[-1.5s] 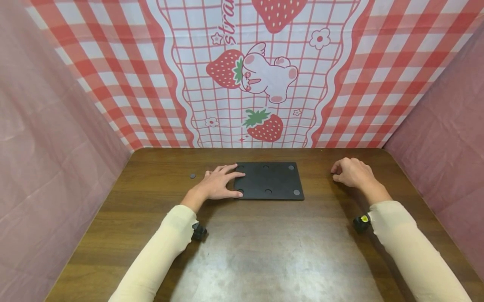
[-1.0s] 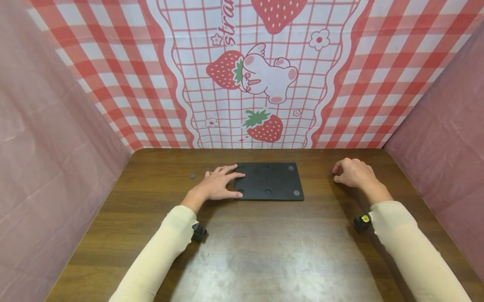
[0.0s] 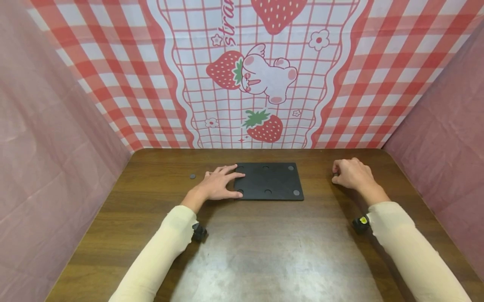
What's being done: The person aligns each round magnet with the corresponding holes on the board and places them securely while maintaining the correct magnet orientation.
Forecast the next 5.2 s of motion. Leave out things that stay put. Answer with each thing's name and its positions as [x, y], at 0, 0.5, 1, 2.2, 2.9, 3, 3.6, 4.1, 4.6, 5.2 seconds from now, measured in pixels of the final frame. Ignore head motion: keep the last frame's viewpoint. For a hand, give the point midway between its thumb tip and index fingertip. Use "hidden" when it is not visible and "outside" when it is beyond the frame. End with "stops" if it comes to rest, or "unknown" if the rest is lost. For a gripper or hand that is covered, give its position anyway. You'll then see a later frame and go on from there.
small round gray magnet: [335, 174] [334, 173] [332, 173] [320, 175] [311, 177] [309, 177] [301, 178] [294, 179] [287, 182] [279, 184]
right hand: [339, 176] [337, 175] [335, 175] [322, 177] [314, 178] [312, 178] [305, 178] [298, 181] [290, 182] [283, 185]

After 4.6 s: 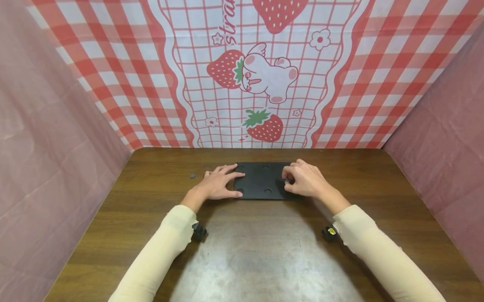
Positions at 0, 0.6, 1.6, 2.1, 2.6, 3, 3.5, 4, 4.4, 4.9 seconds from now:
small round gray magnet: [287, 181] [279, 184] [272, 191] [270, 192] stops
right hand: [290, 182] [283, 184] [276, 191] stops

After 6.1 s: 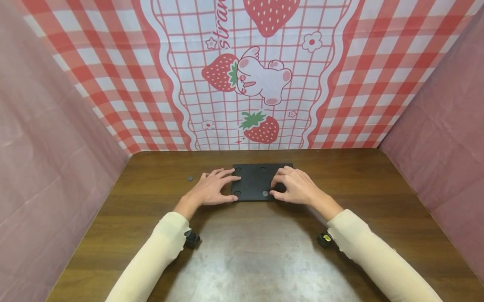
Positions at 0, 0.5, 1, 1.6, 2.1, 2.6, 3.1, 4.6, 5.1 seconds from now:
left hand: [244, 187] [242, 189] [241, 192] [234, 191] [226, 190] [224, 190] [222, 190] [223, 191] [224, 193]
right hand: [277, 191] [279, 188] [281, 187] [284, 184] [285, 182] [287, 183] stops

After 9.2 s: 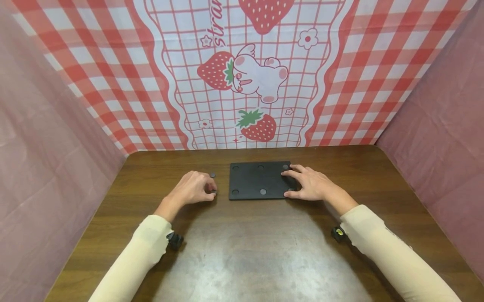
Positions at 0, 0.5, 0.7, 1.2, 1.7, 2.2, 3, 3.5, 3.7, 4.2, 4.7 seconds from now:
small round gray magnet: [215, 191] [218, 190] [219, 189] [223, 189] [226, 188] [230, 188] [234, 190] stops
left hand: [219, 192] [224, 191] [225, 190] [229, 189] [232, 189] [236, 190] [239, 191] stops

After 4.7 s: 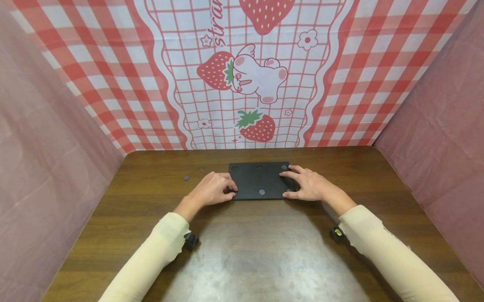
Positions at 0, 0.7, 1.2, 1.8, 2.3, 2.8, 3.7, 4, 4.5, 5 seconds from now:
left hand: [240, 192] [237, 187] [232, 184] [225, 181] [217, 181] [208, 178] [199, 175] [198, 174] [197, 176] [196, 178]

